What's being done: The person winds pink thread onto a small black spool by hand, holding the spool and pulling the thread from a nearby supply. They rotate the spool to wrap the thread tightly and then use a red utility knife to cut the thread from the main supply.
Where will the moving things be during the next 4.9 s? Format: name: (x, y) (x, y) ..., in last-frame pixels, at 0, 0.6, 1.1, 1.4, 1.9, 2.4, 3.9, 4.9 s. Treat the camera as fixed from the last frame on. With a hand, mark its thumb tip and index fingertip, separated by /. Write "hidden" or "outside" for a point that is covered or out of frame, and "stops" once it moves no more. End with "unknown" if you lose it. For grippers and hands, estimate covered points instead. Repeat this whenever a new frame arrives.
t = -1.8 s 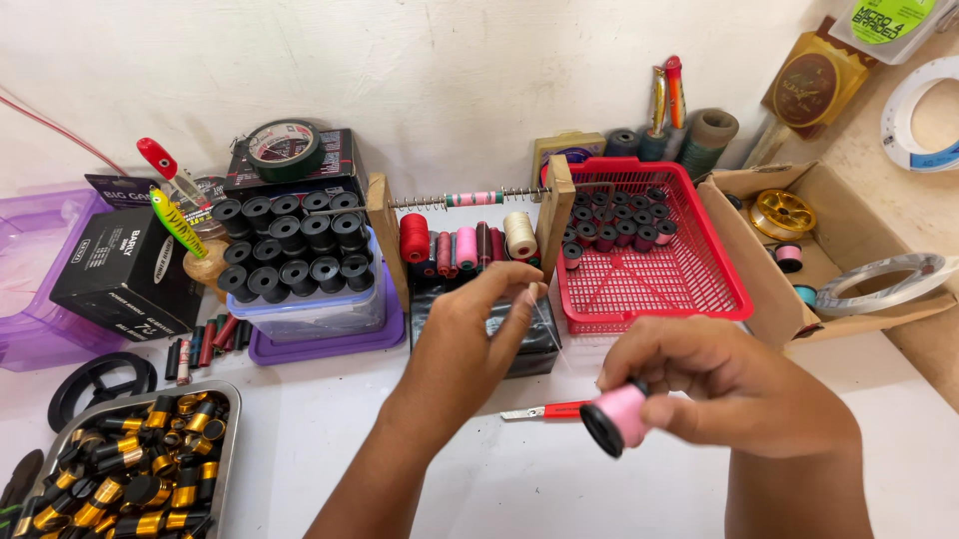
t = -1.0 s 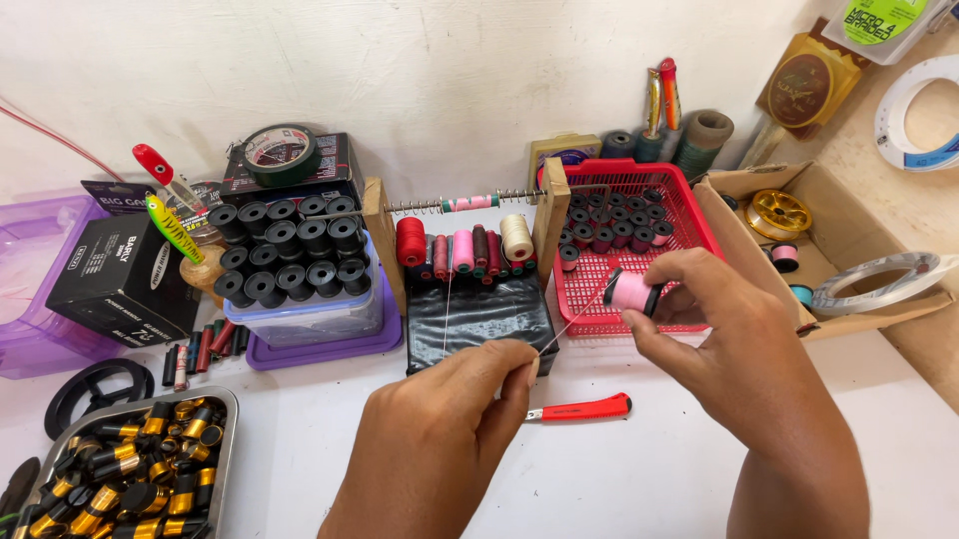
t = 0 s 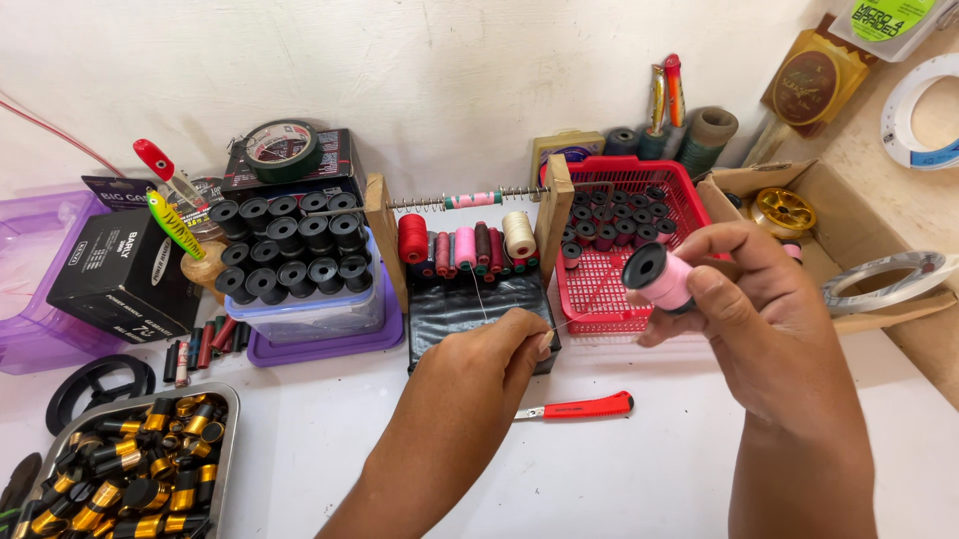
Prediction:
small black spool with pink thread: (661, 279) (601, 381) (640, 276) (669, 260) (660, 294) (615, 449) (662, 273) (656, 254)
left hand: (537, 343)/(536, 352) (505, 323)/(505, 320) (539, 383)/(544, 385) (539, 376)/(537, 382) (535, 356)/(539, 369) (509, 315)/(513, 313) (541, 352)/(548, 352) (556, 322)/(555, 331)
right hand: (699, 268)/(679, 258) (589, 392)/(604, 391) (637, 306)/(657, 270) (676, 280)/(701, 260) (700, 284)/(681, 278) (628, 452)/(622, 433) (700, 267)/(689, 258) (695, 241)/(677, 245)

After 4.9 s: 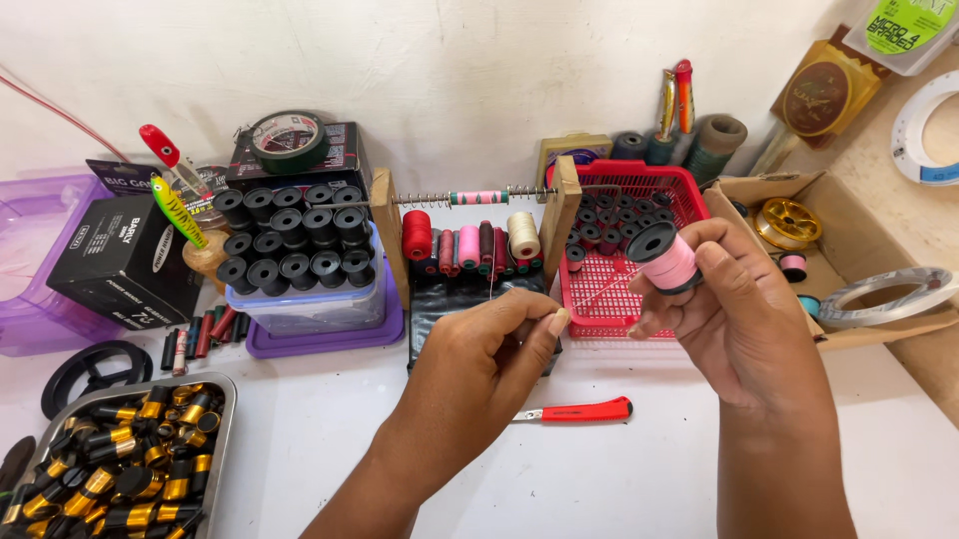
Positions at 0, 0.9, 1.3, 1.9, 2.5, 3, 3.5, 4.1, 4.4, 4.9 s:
small black spool with pink thread: (665, 259) (577, 329) (587, 315) (597, 330) (597, 341) (579, 336) (541, 368) (526, 373) (515, 377) (513, 396)
left hand: (562, 324)/(560, 333) (556, 331)/(547, 347) (567, 338)/(565, 353) (570, 343)/(571, 357) (567, 339)/(562, 357) (541, 330)/(540, 351) (502, 336)/(508, 372) (485, 363)/(494, 379) (489, 369)/(500, 387) (493, 374)/(500, 397)
right hand: (706, 248)/(686, 251) (571, 354)/(594, 336) (587, 345)/(587, 303) (598, 355)/(583, 320) (592, 358)/(563, 327) (596, 348)/(551, 315) (551, 386)/(534, 353) (527, 398)/(524, 365) (526, 399)/(519, 368) (530, 409)/(509, 384)

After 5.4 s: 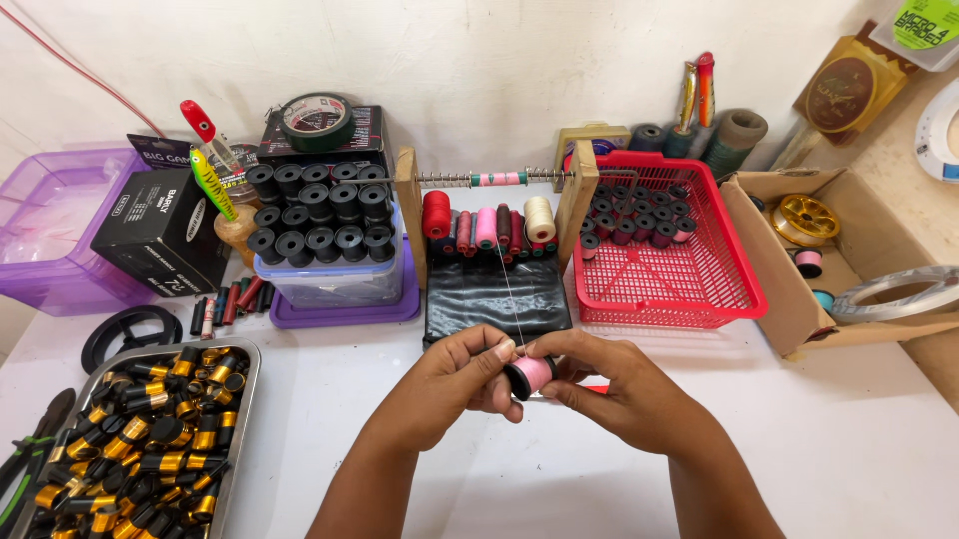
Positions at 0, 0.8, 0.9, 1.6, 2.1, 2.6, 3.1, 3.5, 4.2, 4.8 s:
small black spool with pink thread: (529, 374) (529, 360) (527, 366) (521, 389) (526, 386) (525, 387) (513, 408) (536, 349) (492, 407) (476, 398)
red utility knife: (593, 389) (593, 389) (593, 389) (593, 389) (593, 389) (593, 389) (593, 389) (593, 389) (593, 389) (557, 397)
left hand: (511, 345)/(511, 365) (502, 342)/(521, 346) (502, 344)/(523, 347) (508, 277)/(511, 312) (497, 273)/(503, 310) (504, 266)/(510, 299) (488, 429)/(501, 361) outside/(503, 463) (482, 402)/(487, 384) (471, 410)/(466, 381)
right hand: (544, 391)/(527, 356) (539, 385)/(535, 349) (537, 389)/(535, 353) (531, 402)/(524, 381) (535, 394)/(526, 385) (535, 405)/(526, 379) (526, 421)/(527, 401) (543, 368)/(548, 344) (514, 439)/(526, 396) (585, 414)/(584, 404)

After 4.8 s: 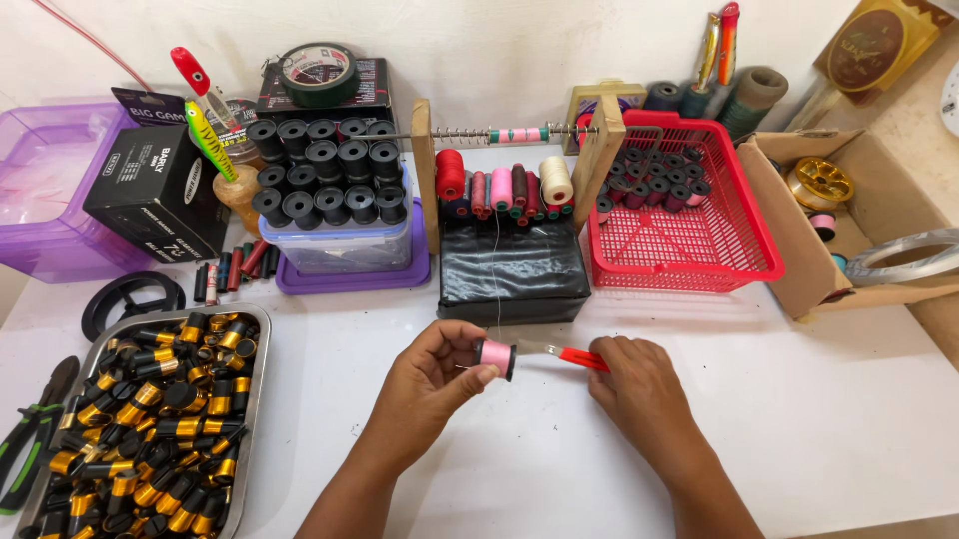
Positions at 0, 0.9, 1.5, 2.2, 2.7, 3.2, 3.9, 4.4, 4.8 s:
small black spool with pink thread: (496, 358) (524, 364) (521, 362) (459, 370) (465, 351) (487, 363) (510, 378) (643, 255) (653, 196)
red utility knife: (577, 356) (574, 352) (580, 346) (551, 363) (540, 360) (555, 327) stops
left hand: (492, 370)/(485, 342) (523, 369)/(544, 312) (529, 370)/(532, 353) (464, 388)/(449, 311) (474, 379)/(445, 293) (498, 385)/(482, 314) (506, 396)/(510, 338) (541, 406)/(515, 344) (548, 416)/(528, 354)
right hand: (597, 374)/(597, 364) (582, 368)/(585, 349) (593, 364)/(596, 342) (567, 381)/(561, 370) (542, 379)/(543, 352) (522, 394)/(519, 370) (501, 408)/(506, 373) (647, 290)/(653, 256) (642, 209)/(652, 194)

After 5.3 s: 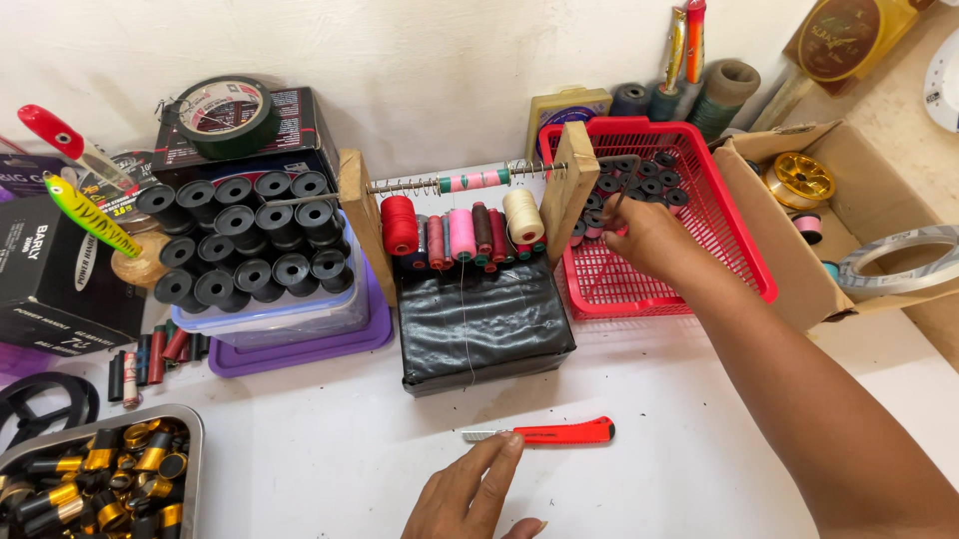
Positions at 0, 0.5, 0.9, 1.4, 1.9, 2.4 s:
small black spool with pink thread: (616, 228) (594, 237) stops
left hand: (538, 509)/(515, 441) (543, 516)/(527, 454) (483, 521)/(500, 516) outside outside outside
right hand: (604, 235)/(603, 222) (641, 233)/(656, 254) outside outside outside outside

